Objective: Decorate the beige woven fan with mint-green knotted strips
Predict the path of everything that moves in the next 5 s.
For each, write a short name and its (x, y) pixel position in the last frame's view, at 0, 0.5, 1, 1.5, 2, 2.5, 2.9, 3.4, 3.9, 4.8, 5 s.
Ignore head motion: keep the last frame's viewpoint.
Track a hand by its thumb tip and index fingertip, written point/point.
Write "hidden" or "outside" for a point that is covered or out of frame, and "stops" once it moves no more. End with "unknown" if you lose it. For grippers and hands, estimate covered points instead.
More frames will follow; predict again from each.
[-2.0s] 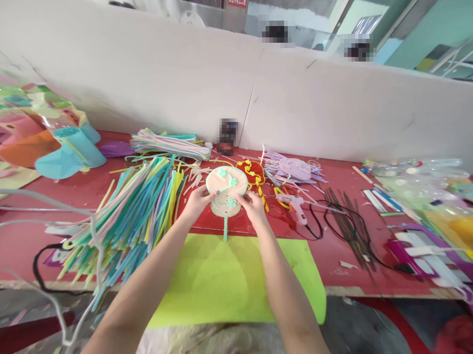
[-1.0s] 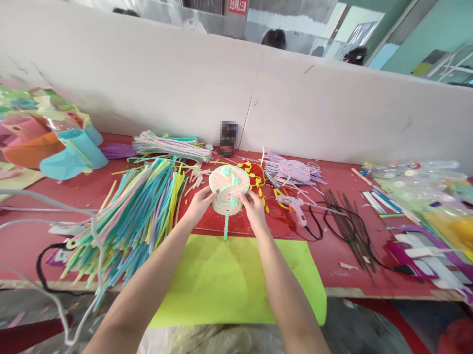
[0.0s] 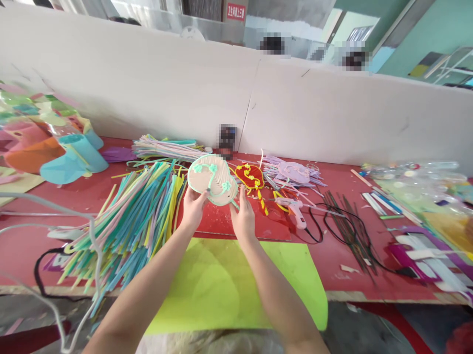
beige woven fan with mint handle: (213, 180) (227, 175) (218, 189) (225, 207) (227, 211) (228, 208) (213, 191) (228, 177) (223, 177) (269, 137) (262, 129)
left hand: (210, 190)/(203, 178) (204, 186)/(207, 179) (207, 189)/(207, 184) (217, 200)/(213, 197) (218, 205)/(213, 199) (215, 199)/(213, 195) (207, 189)/(206, 185) (199, 184)/(214, 180) (206, 188)/(212, 185) (217, 199)/(219, 194) (216, 199)/(219, 194)
right hand: (232, 203)/(242, 187) (232, 200)/(224, 208) (237, 197)/(231, 214) (236, 203)/(239, 210) (239, 209)/(241, 212) (241, 202)/(242, 208) (231, 207)/(220, 221) (226, 206)/(225, 207) (226, 205)/(225, 206) (260, 169)/(255, 170) (257, 160)/(253, 162)

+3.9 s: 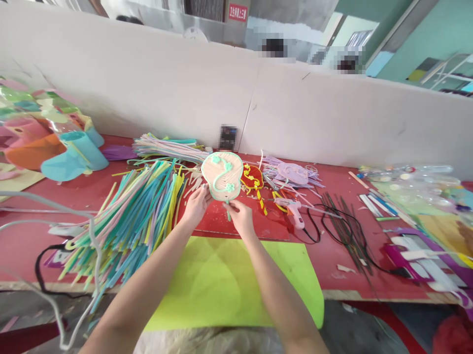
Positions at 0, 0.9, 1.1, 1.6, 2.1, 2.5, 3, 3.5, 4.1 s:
beige woven fan with mint handle: (223, 177) (276, 136) (270, 127) (278, 127) (263, 125) (267, 135) (260, 134) (244, 152) (244, 165)
left hand: (207, 187)/(213, 184) (217, 198)/(219, 193) (216, 198)/(219, 194) (246, 179)/(248, 174) (250, 173)/(251, 174) (249, 174)/(248, 169) (246, 173)/(246, 173) (236, 161)/(234, 160) (236, 163)/(235, 162)
right hand: (226, 205)/(225, 205) (261, 170)/(256, 170) (258, 161)/(254, 162) (265, 161)/(259, 166) (260, 161)/(251, 160) (251, 164)/(249, 165) (267, 157)/(261, 155) (254, 168)/(251, 168) (257, 164)/(254, 166)

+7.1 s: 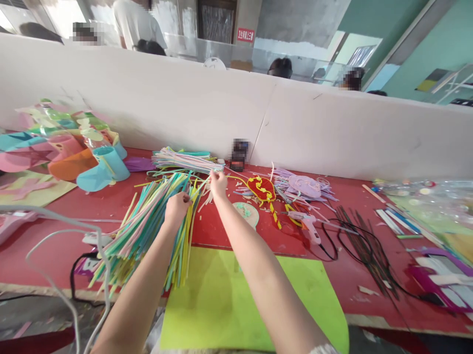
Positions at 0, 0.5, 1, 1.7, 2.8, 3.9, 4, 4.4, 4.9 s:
mint-green pipe cleaner: (202, 185) (292, 137) (241, 184) (225, 172) (286, 200) (281, 209) (280, 202) (268, 197) (273, 174)
left hand: (191, 202)/(190, 200) (196, 193)/(194, 186) (249, 204)/(249, 210) (231, 201)/(233, 205) (242, 213)/(244, 207) (238, 206)/(238, 205) (238, 207)/(238, 206) (238, 208)/(238, 206) (244, 214)/(244, 213)
right hand: (213, 170)/(212, 175) (299, 162)/(297, 162) (252, 227)/(246, 218) (315, 228)/(315, 235) (267, 204)/(261, 208) (256, 207)/(251, 210) (256, 204)/(253, 205) (253, 204)/(250, 208) (255, 207)/(252, 209)

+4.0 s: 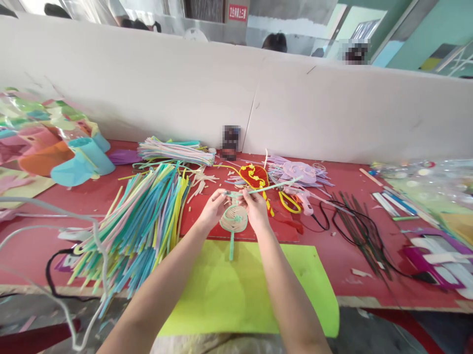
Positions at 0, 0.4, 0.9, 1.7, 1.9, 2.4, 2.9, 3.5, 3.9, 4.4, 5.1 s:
mint-green pipe cleaner: (269, 188) (256, 183) (261, 157) (263, 168) (263, 166) (259, 168) (265, 171) (268, 167) (269, 165) stops
left hand: (225, 195)/(225, 194) (225, 196)/(225, 194) (232, 202)/(232, 202) (231, 201)/(230, 203) (232, 203)/(230, 204) (231, 202)/(231, 201) (231, 199)/(232, 199) (231, 202)/(235, 199) stops

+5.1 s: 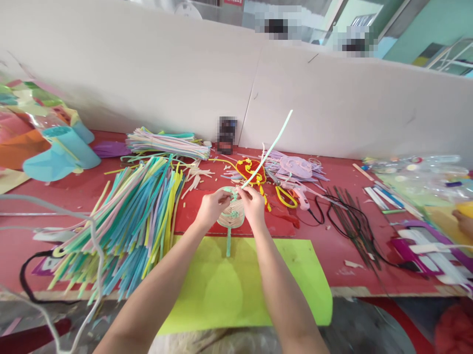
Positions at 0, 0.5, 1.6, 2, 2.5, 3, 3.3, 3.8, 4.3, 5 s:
mint-green pipe cleaner: (267, 156) (275, 170) (264, 156) (262, 161) (278, 172) (263, 157) (278, 176) (276, 179) (247, 149) (254, 155)
left hand: (228, 200)/(232, 197) (227, 193)/(230, 190) (230, 196)/(227, 198) (227, 191)/(227, 194) (226, 191)/(226, 192) (230, 195)/(230, 198) (228, 191)/(231, 192) (227, 191)/(228, 191) (231, 202)/(233, 200) (231, 199)/(234, 197)

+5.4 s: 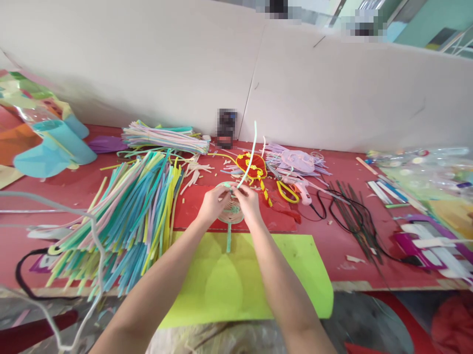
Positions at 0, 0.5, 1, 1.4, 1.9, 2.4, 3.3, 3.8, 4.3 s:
mint-green pipe cleaner: (251, 159) (261, 163) (252, 142) (247, 142) (250, 142) (257, 159) (264, 160) (263, 158) (262, 177)

